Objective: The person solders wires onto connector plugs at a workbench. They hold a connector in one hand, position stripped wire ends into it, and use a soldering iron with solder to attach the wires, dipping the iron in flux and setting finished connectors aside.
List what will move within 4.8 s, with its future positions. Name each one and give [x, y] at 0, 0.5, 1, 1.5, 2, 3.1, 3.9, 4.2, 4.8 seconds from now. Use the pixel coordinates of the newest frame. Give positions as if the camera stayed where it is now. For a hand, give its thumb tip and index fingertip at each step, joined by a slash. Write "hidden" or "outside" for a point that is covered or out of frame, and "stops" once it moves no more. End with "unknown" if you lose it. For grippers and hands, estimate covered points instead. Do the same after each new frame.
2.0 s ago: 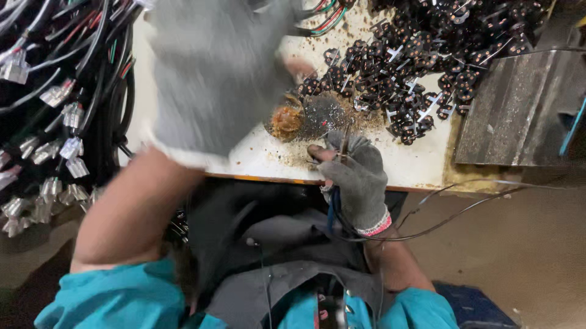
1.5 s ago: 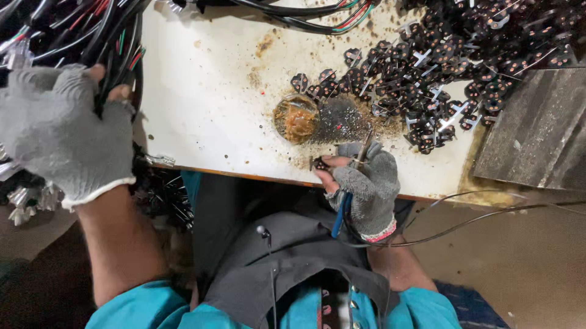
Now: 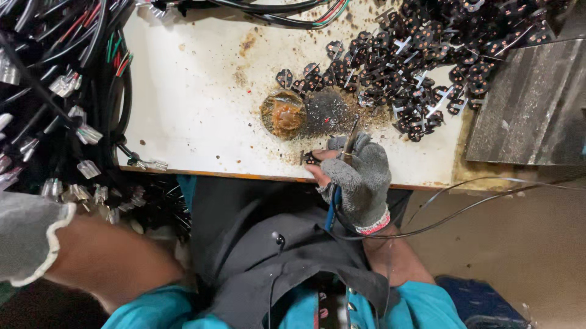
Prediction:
blue-handled soldering iron: [339, 179] [377, 206] [346, 209] [372, 216] [361, 197] [362, 200] [352, 200] [369, 196] [346, 168]
round black connector plug: [309, 158] [314, 130] [314, 130] [314, 130] [314, 130] [314, 130] [314, 130] [314, 130] [314, 137]
black cable with red and green wires: hidden [311, 198] [292, 205] [287, 191] [295, 189] [293, 196] [286, 198] [263, 190] [249, 141]
left hand: [76, 148]/[73, 145] [274, 200]/[276, 200] [286, 218]/[291, 186] [295, 198]/[302, 186] [296, 196]/[293, 195] [298, 201]/[298, 196] [289, 210]/[288, 197] [276, 174]/[263, 178] [269, 140]/[260, 138]
right hand: [310, 163]/[320, 164] [331, 201]/[332, 181] [304, 200]/[305, 198] [320, 201]/[326, 196] [313, 201]/[321, 188] [316, 195]/[337, 182] [307, 197]/[313, 194] [328, 178]/[335, 176] [328, 158]/[332, 155]

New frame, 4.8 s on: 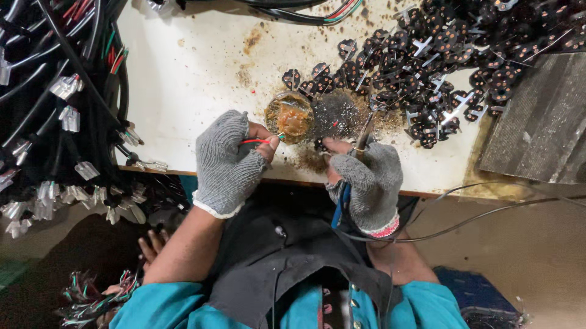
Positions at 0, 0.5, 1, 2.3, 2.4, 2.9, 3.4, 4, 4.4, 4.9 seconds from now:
blue-handled soldering iron: [352, 174] [346, 179] [362, 206] [347, 214] [348, 215] [356, 216] [349, 216] [349, 215] [370, 202] [365, 179]
round black connector plug: [320, 144] [316, 158] [311, 164] stops
black cable with red and green wires: [252, 142] [247, 168] [296, 174] [302, 172] stops
left hand: [273, 142]/[263, 139] [271, 160]/[261, 163] [292, 186]/[298, 171] [300, 179]/[291, 170] [299, 179]/[296, 167] [297, 178]/[295, 168] [302, 182]/[292, 170] [300, 178]/[293, 171] [302, 177]/[296, 170] [302, 180]/[298, 169]
right hand: [334, 162]/[338, 160] [325, 169]/[333, 167] [339, 227]/[344, 179] [329, 203]/[335, 201] [332, 207]/[330, 199] [335, 210]/[333, 198] [329, 202]/[337, 203] [335, 205]/[330, 196] [346, 201]/[353, 181] [332, 177]/[334, 161]

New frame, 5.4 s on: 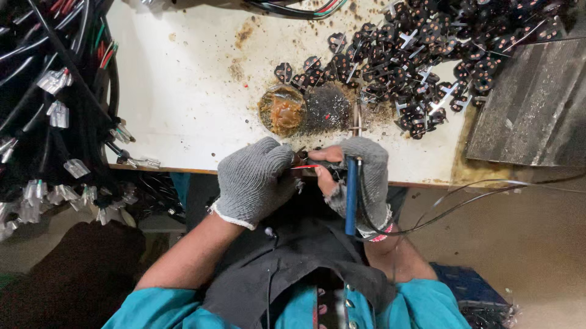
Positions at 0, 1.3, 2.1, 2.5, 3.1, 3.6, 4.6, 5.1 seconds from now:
blue-handled soldering iron: [353, 172] [355, 181] [360, 187] [359, 189] [361, 195] [376, 176] [371, 175] [359, 185]
round black connector plug: [302, 156] [307, 153] [310, 152] [306, 145] [307, 155] [247, 79] [243, 84] [316, 170]
black cable with red and green wires: [297, 167] [297, 169] [296, 172] [295, 168] [295, 177] [240, 114] [234, 119] [290, 186]
left hand: [295, 175]/[289, 163] [298, 179]/[288, 181] [300, 184]/[300, 176] [302, 182]/[297, 177] [303, 197]/[297, 189] [258, 127]/[249, 122] [258, 133]/[248, 127] [296, 218]/[287, 208]
right hand: [317, 168]/[318, 155] [309, 175]/[319, 176] [319, 177]/[327, 175] [343, 182]/[325, 179] [317, 186]/[325, 182] [336, 160]/[376, 161] [329, 159]/[351, 162] [315, 174]/[319, 164]

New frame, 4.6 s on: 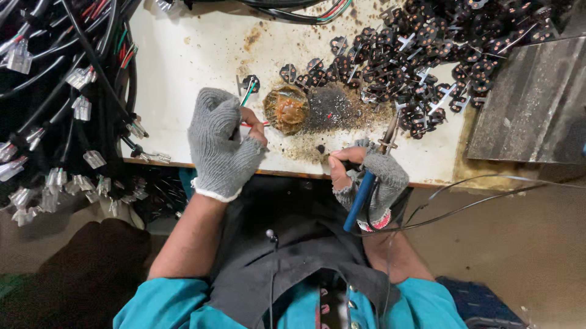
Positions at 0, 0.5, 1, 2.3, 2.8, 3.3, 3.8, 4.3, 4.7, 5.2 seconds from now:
blue-handled soldering iron: [372, 174] [360, 184] [333, 174] [343, 201] [334, 211] [333, 210] [341, 209] [333, 212] [333, 212] [363, 187]
round black connector plug: [250, 84] [318, 168] [298, 157] stops
black cable with red and green wires: [241, 117] [292, 182] [286, 162] [290, 163] stops
left hand: [263, 131]/[254, 125] [298, 214]/[289, 204] [290, 177]/[284, 163] [294, 162]/[288, 157] stops
right hand: [331, 158]/[352, 161] [318, 173]/[321, 162] [309, 161]/[313, 158] [314, 213]/[321, 177] [325, 201]/[319, 189] [322, 197]/[318, 190] [327, 199]/[322, 183] [319, 197]/[320, 199] [323, 205]/[316, 192] [334, 183]/[337, 187]

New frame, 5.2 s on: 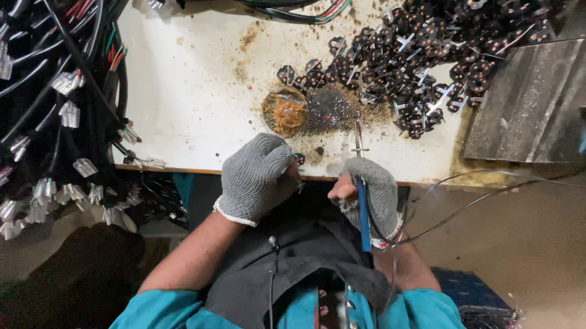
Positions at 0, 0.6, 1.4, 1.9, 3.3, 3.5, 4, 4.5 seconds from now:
blue-handled soldering iron: [362, 187] [392, 120] [373, 170] [348, 183] [344, 181] [342, 182] [360, 176] [342, 172]
round black connector plug: [299, 159] [299, 158] [298, 157] [298, 156] [303, 161] [305, 166] [315, 159] outside
round black connector plug: [368, 95] [365, 96] [339, 140] [322, 162] hidden [317, 149] stops
black cable with red and green wires: [290, 162] [291, 160] [290, 159] [290, 159] [295, 163] [296, 166] [265, 180] [293, 1]
left hand: [295, 164]/[287, 163] [294, 164]/[288, 162] [294, 160]/[288, 158] [293, 161]/[288, 158] [295, 174]/[289, 164] [292, 178]/[289, 167] [250, 196]/[248, 178] [319, 61]/[328, 7]
right hand: [333, 184]/[336, 188] [363, 102]/[385, 94] [340, 152]/[353, 159] [325, 166]/[324, 160] [304, 185]/[314, 171] [308, 173]/[310, 156] [320, 169]/[329, 153] [324, 161]/[323, 154]

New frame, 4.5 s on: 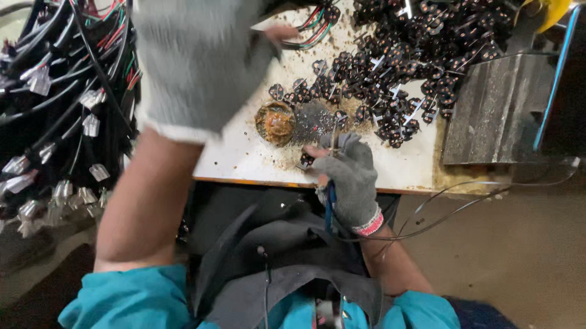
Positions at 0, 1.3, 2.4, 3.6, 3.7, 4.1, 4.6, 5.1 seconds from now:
blue-handled soldering iron: [331, 178] [323, 181] [351, 208] [343, 190] [344, 190] [344, 189] [348, 191] [345, 201]
black cable with red and green wires: [284, 32] [270, 39] stops
black cable with red and green wires: hidden [140, 196] [290, 207] [288, 204] [285, 196] [280, 189] [284, 186] [266, 207]
left hand: [295, 71]/[296, 28] [142, 152]/[143, 151] [291, 222]/[291, 201] [292, 214]/[294, 198] [290, 207]/[289, 194] [294, 192]/[290, 190] [296, 194]/[288, 187] [283, 191]/[271, 191]
right hand: [314, 169]/[313, 162] [302, 174]/[305, 161] [306, 208]/[309, 202] [301, 192]/[310, 189] [306, 186]/[312, 183] [299, 191]/[307, 183] [305, 185]/[310, 187] [309, 185]/[312, 186]

